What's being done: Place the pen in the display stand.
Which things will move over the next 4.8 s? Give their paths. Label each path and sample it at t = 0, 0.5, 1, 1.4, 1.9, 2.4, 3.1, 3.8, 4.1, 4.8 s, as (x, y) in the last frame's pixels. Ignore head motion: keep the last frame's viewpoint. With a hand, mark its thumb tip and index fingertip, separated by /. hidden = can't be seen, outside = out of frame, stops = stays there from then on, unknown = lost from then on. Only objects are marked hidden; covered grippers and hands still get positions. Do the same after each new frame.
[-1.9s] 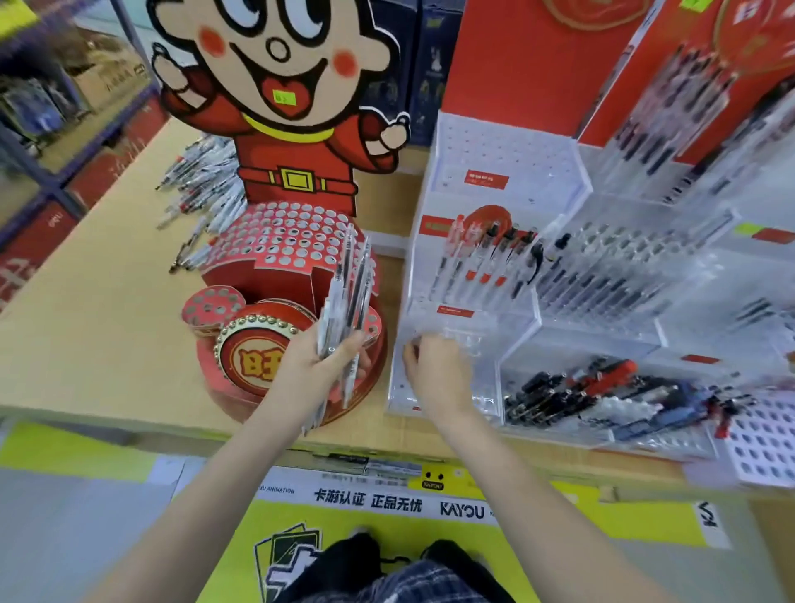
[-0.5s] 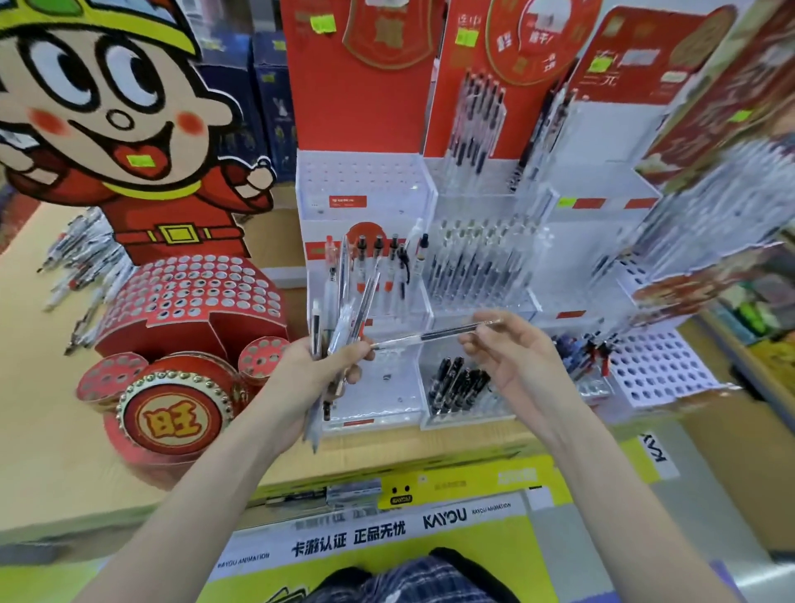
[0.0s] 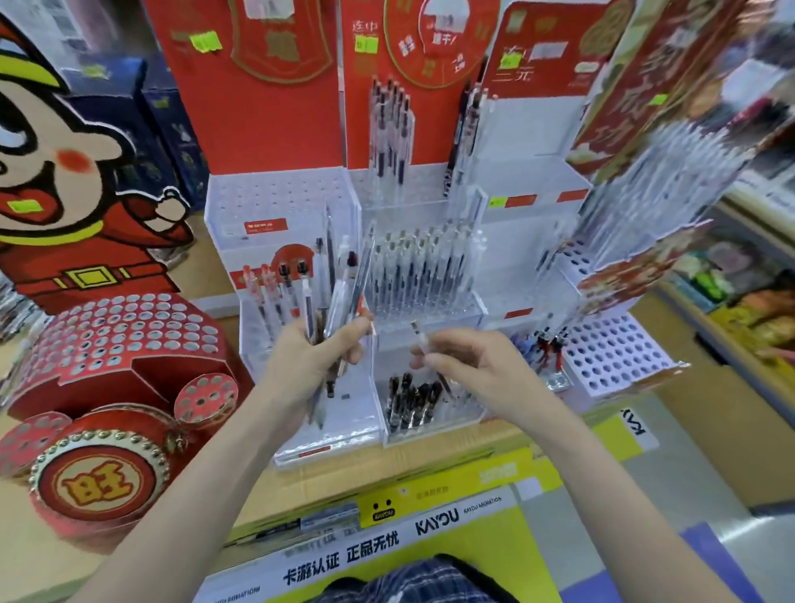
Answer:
bunch of clear pens: (335, 311) (455, 305) (616, 339) (652, 344) (670, 359) (598, 316) (91, 215) (67, 180) (40, 196) (34, 199)
clear pen with gold clicker: (432, 358) (516, 361) (692, 349) (724, 315) (740, 317) (690, 298) (356, 290) (230, 79) (219, 78) (215, 128)
clear pen with orange band: hidden hidden hidden hidden (667, 304) (619, 262) (246, 224) (206, 124) (216, 120) (215, 138)
clear pen with orange band: hidden hidden hidden hidden (667, 327) (614, 283) (187, 245) (130, 249) (101, 262) (100, 271)
left hand: (367, 320)/(368, 331) (478, 321)/(462, 356) (650, 355)/(625, 363) (693, 355)/(667, 370) (723, 315)/(671, 322) (646, 285)/(609, 278) (133, 152)/(151, 157) (128, 164)/(139, 194) (87, 184)/(95, 199) (81, 197)/(98, 214)
right hand: (417, 357)/(407, 351) (513, 342)/(507, 347) (664, 319)/(657, 341) (679, 296)/(708, 303) (721, 293)/(723, 298) (666, 279)/(678, 278) (318, 248)/(294, 245) (196, 80)/(219, 107) (197, 76)/(220, 94) (195, 134)/(218, 144)

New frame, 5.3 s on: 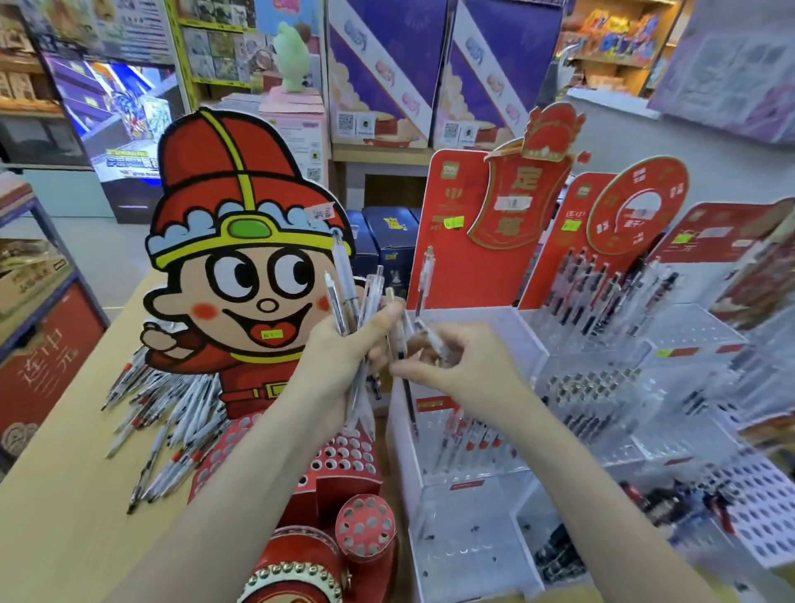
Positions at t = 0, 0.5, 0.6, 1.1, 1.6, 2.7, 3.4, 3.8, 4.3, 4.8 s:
bunch of clear pens: (356, 317) (382, 331) (389, 332) (384, 334) (365, 334) (354, 332) (364, 360) (393, 403) (385, 476) (362, 477)
clear pen with gold clicker: (435, 344) (470, 260) (467, 263) (438, 299) (442, 287) (438, 245) (540, 312) (606, 412) (476, 519) (440, 531)
clear pen with orange band: (399, 342) (468, 265) (463, 267) (441, 287) (442, 283) (436, 300) (438, 288) stops
translucent grey pen: hidden hidden hidden hidden hidden hidden (455, 331) (545, 393) (452, 528) (430, 540)
left hand: (399, 303)/(401, 308) (409, 343)/(416, 337) (411, 350)/(421, 338) (412, 341)/(417, 333) (395, 341)/(399, 332) (386, 337)/(392, 328) (409, 363)/(423, 380) (421, 425)/(430, 428) (403, 498)/(410, 488) (386, 499)/(396, 485)
right hand: (383, 363)/(405, 365) (454, 269)/(463, 280) (452, 273)/(458, 282) (430, 302)/(442, 312) (426, 301)/(446, 309) (423, 244)/(440, 253) (501, 288)/(491, 288) (562, 366)/(556, 386) (459, 513)/(469, 523) (435, 525)/(446, 515)

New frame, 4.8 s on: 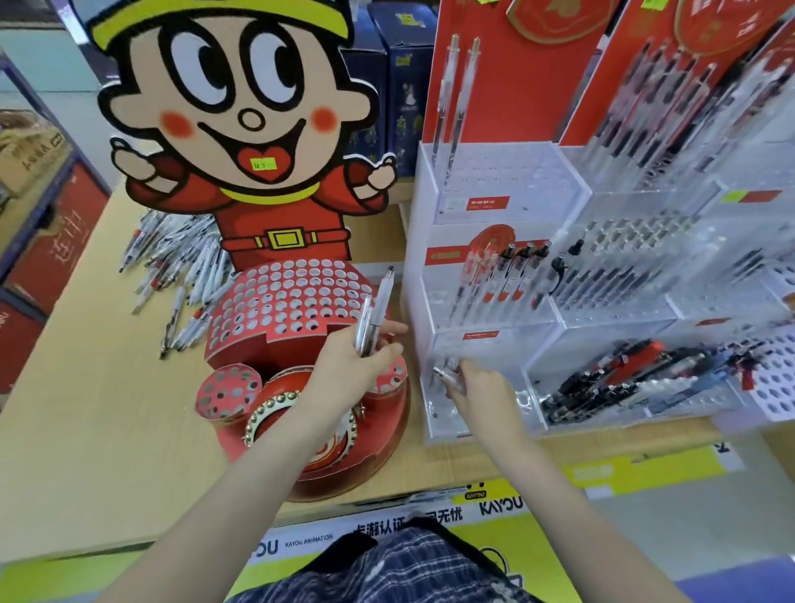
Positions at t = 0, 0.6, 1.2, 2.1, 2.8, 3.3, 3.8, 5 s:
bunch of clear pens: (371, 323) (406, 351) hidden hidden hidden hidden hidden hidden
clear pen with gold clicker: (450, 379) (507, 299) (580, 274) (612, 186) (327, 225) (238, 226) (239, 234) (532, 57)
clear pen with dark clip: hidden hidden (460, 230) (542, 221) (292, 251) (258, 220) (263, 222) (261, 227)
white pen: hidden hidden (327, 271) (380, 182) (223, 298) (220, 302) (208, 304) (406, 160)
left hand: (396, 343)/(407, 331) (459, 359)/(469, 357) (382, 235)/(401, 221) (403, 189)/(429, 182) (218, 314)/(243, 297) (221, 320)/(255, 302) (219, 322)/(250, 305) (430, 171)/(431, 163)
right hand: (446, 374)/(457, 367) (447, 288)/(454, 291) (530, 230)/(524, 243) (553, 193)/(551, 204) (307, 230)/(299, 247) (256, 225)/(269, 222) (255, 238)/(278, 243) (537, 34)/(535, 53)

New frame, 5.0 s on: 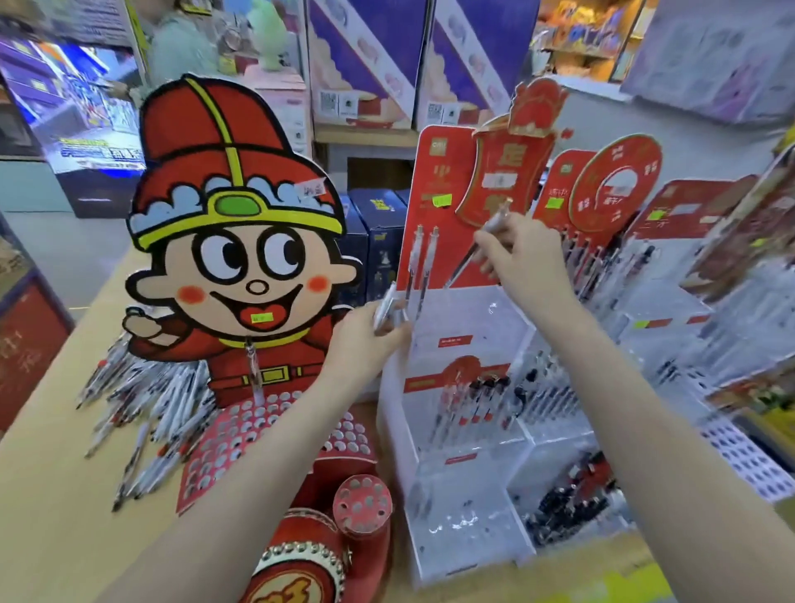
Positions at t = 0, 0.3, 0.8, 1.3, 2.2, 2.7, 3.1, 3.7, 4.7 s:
clear pen with gold clicker: (478, 245) (458, 243) (444, 266) (445, 274) (437, 270) stops
white pen: (385, 308) (385, 311) (385, 314) (380, 310) (392, 319) (392, 321) (384, 328) (432, 360) outside
left hand: (406, 317)/(406, 309) (408, 318)/(406, 306) (411, 320)/(409, 308) (403, 324)/(406, 306) (405, 338)/(416, 309) (405, 341)/(416, 317) (407, 356)/(422, 342) (392, 397)/(410, 389) (724, 407)/(726, 399)
right hand: (480, 228)/(479, 239) (454, 224)/(459, 239) (436, 253)/(445, 265) (433, 281)/(442, 280) (441, 258)/(449, 267) (435, 264)/(445, 273) (401, 309)/(397, 307) (441, 344)/(436, 343) outside

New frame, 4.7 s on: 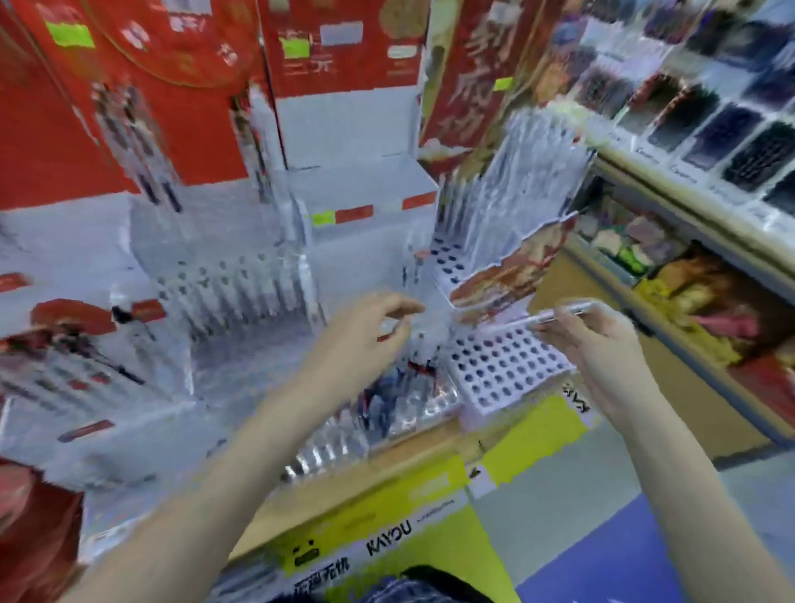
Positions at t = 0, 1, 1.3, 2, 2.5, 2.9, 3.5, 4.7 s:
white pen: (540, 320) (470, 319) (465, 327) hidden hidden hidden hidden hidden
left hand: (410, 311)/(426, 299) (421, 336)/(428, 312) (420, 340)/(429, 314) outside outside outside outside outside
right hand: (550, 305)/(549, 316) (468, 318)/(468, 319) (468, 336)/(469, 337) outside outside outside outside outside

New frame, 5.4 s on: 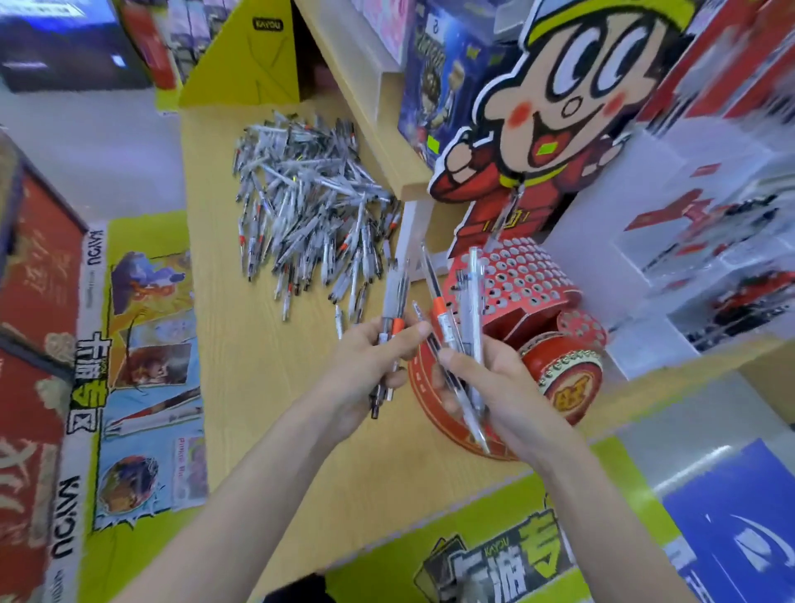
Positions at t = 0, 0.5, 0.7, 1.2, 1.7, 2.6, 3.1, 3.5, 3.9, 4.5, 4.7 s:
handful of clear pens: (391, 326) (609, 372) (634, 364) (636, 309) (772, 235) outside (750, 135) (672, 129) (663, 132) (724, 143) (723, 151)
handful of white and grey pens: (467, 342) (784, 386) (792, 383) outside outside outside outside outside (731, 41) outside outside
clear pen with orange band: (441, 311) (735, 359) (726, 360) (734, 296) outside outside outside (767, 73) (702, 107) (768, 84) outside
left hand: (431, 329)/(426, 330) (609, 314)/(633, 333) (645, 307)/(658, 332) (676, 276)/(669, 283) (790, 217)/outside outside (755, 161)/(761, 163) (685, 145)/(674, 146) (679, 149)/(677, 141) (740, 160)/(742, 158) (745, 155)/(750, 157)
right hand: (437, 347)/(428, 346) (744, 406)/(732, 435) (759, 407)/(749, 411) outside outside outside outside outside (715, 69)/(722, 87) (792, 81)/(787, 93) outside

